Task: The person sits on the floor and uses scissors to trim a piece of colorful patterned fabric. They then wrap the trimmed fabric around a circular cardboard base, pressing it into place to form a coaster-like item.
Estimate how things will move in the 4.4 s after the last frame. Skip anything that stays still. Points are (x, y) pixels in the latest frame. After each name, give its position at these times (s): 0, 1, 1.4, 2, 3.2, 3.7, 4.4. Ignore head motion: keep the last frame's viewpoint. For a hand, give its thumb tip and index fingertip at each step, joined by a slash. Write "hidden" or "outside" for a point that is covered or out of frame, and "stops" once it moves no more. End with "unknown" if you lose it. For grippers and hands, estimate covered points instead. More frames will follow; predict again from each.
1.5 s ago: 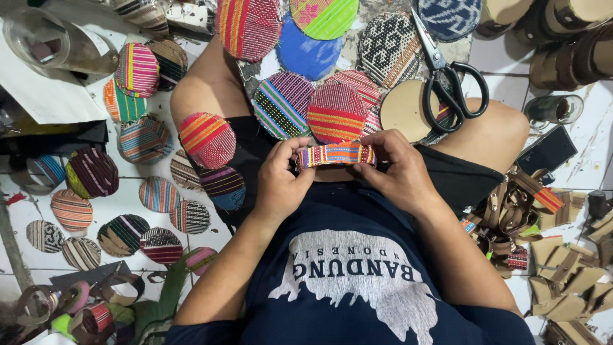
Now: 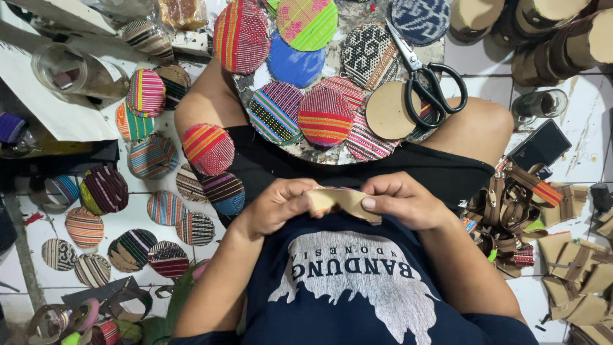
brown zipper loop with woven fabric strip: (343, 203) (370, 189) (334, 174) (330, 148) (333, 151) stops
red and orange striped fabric disc with cardboard backing: (325, 117) (330, 130) (328, 138) (327, 133) (330, 134) (327, 135) (330, 140)
left hand: (315, 199)/(320, 214) (312, 140)/(296, 99) (310, 137)/(325, 133) (320, 153)/(317, 143) (324, 142)/(320, 140) (322, 140)/(317, 139) (323, 142)/(316, 144)
right hand: (366, 204)/(365, 213) (377, 209)/(372, 201) (351, 182)/(344, 175) (339, 146)/(336, 139) (338, 141)/(342, 136) (333, 141)/(338, 137) (331, 142)/(338, 141)

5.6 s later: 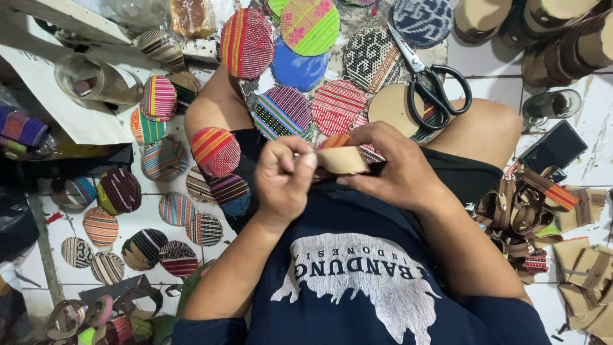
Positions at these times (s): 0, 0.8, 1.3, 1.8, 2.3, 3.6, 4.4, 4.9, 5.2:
brown zipper loop with woven fabric strip: (342, 161) (322, 146) (337, 162) (339, 166) (339, 166) (336, 158) (336, 156) (335, 150) (337, 149)
red and orange striped fabric disc with cardboard backing: (335, 143) (315, 123) (327, 134) (329, 138) (330, 139) (333, 148) (335, 151) (336, 155) (339, 156)
left hand: (310, 154)/(289, 172) (286, 124)/(297, 120) (312, 145)/(313, 131) (317, 144)/(318, 129) (313, 146)/(323, 143) (329, 154)/(330, 153) (329, 147)/(326, 151) (334, 145)/(330, 140) (335, 142)/(331, 140)
right hand: (340, 176)/(351, 144) (331, 138)/(331, 125) (328, 171)/(340, 149) (330, 184)/(342, 159) (332, 181)/(346, 156) (340, 159)/(335, 128) (345, 147)/(348, 146) (345, 141)/(350, 139) (346, 140)/(352, 141)

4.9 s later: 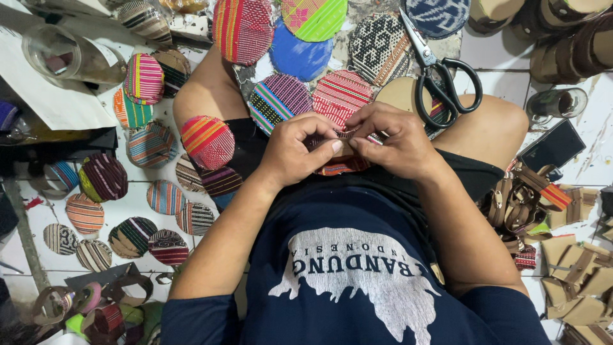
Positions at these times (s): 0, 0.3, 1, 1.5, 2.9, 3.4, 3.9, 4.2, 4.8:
brown zipper loop with woven fabric strip: (339, 150) (341, 149) (345, 152) (347, 154) (359, 130) (345, 108) (330, 107) (326, 108) (322, 111)
red and orange striped fabric disc with cardboard backing: (340, 156) (343, 157) (347, 160) (348, 161) (332, 132) (331, 138) (325, 142) (322, 144) (319, 145)
left hand: (339, 145)/(335, 140) (339, 141)/(335, 140) (340, 142)/(335, 143) (344, 144)/(337, 133) (324, 114)/(324, 93) (324, 127)/(317, 113) (314, 130)/(308, 115) (310, 129)/(305, 116) (307, 125)/(302, 120)
right hand: (350, 142)/(356, 139) (351, 140)/(357, 141) (352, 140)/(360, 141) (352, 147)/(359, 148) (350, 130)/(362, 118) (356, 128)/(358, 122) (347, 131)/(342, 120) (332, 130)/(325, 121) (324, 123)/(325, 120)

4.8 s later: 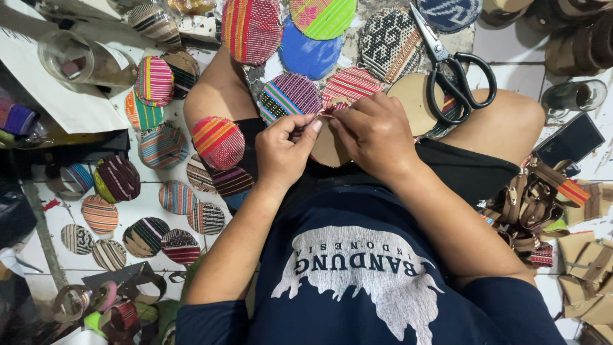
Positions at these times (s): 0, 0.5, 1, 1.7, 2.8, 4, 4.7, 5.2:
brown zipper loop with woven fabric strip: (333, 109) (330, 111) (331, 112) (333, 115) (339, 117) (339, 123) stops
red and orange striped fabric disc with cardboard backing: (330, 143) (329, 146) (327, 149) (328, 151) (337, 151) (339, 157) stops
left hand: (318, 124)/(312, 118) (315, 126)/(311, 117) (317, 126)/(311, 118) (321, 128)/(318, 119) (325, 131)/(326, 116) (328, 133)/(326, 127) (324, 132)/(323, 127) (327, 137)/(325, 136)
right hand: (335, 121)/(337, 118) (329, 123)/(333, 120) (340, 124)/(336, 123) (334, 124)/(336, 122) (346, 127)/(344, 123) (346, 132)/(355, 133) (348, 135)/(352, 133) (350, 133)/(350, 133)

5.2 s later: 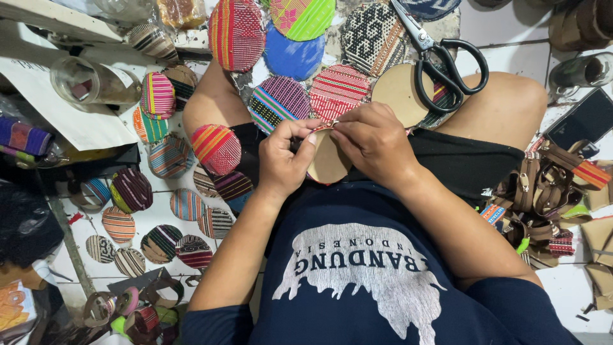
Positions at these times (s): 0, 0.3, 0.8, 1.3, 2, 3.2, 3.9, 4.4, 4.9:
brown zipper loop with woven fabric strip: (325, 126) (326, 130) (325, 135) (335, 140) (337, 130) (338, 126) (331, 136) (340, 133) (337, 136)
red and orange striped fabric disc with cardboard backing: (329, 157) (330, 159) (331, 162) (337, 164) (332, 157) (334, 159) (332, 165) (336, 164) (338, 170)
left hand: (313, 135)/(311, 135) (315, 138)/(313, 138) (327, 142)/(317, 128) (332, 147)/(321, 130) (320, 141)/(308, 125) (329, 142)/(320, 133) (329, 145)/(321, 139) (320, 144)/(316, 142) (313, 151)/(308, 150)
right hand: (335, 130)/(335, 130) (337, 132)/(336, 131) (336, 135)/(340, 135) (349, 125)/(346, 125) (376, 118)/(380, 102) (344, 138)/(342, 130) (338, 135)/(338, 136) (340, 143)/(348, 122) (352, 146)/(356, 133)

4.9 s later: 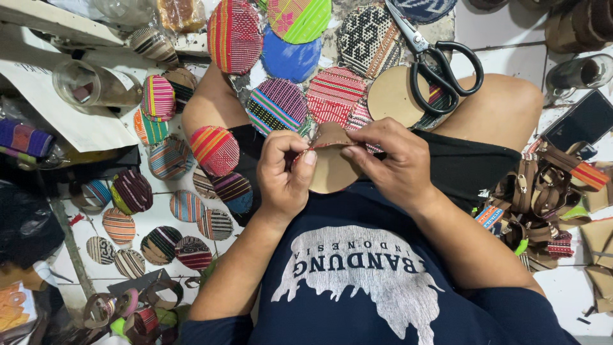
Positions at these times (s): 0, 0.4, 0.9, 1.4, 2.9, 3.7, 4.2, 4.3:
brown zipper loop with woven fabric strip: (331, 136) (329, 159) (338, 135) (329, 138) (319, 174) (328, 173) (330, 169) (331, 166)
red and orange striped fabric disc with cardboard backing: (332, 170) (330, 187) (354, 129) (341, 142) (325, 206) (339, 199) (344, 195) (344, 195)
left hand: (307, 151)/(302, 149) (299, 159)/(308, 142) (328, 157)/(325, 130) (340, 158)/(335, 139) (321, 163)/(332, 126) (324, 191)/(321, 160) (331, 183)/(319, 161) (331, 182)/(321, 162)
right hand: (346, 145)/(350, 133) (347, 168)/(347, 161) (352, 153)/(352, 144) (351, 155)/(347, 153) (335, 177)/(336, 165) (349, 176)/(350, 172) (353, 178)/(359, 173) (354, 175)/(359, 172)

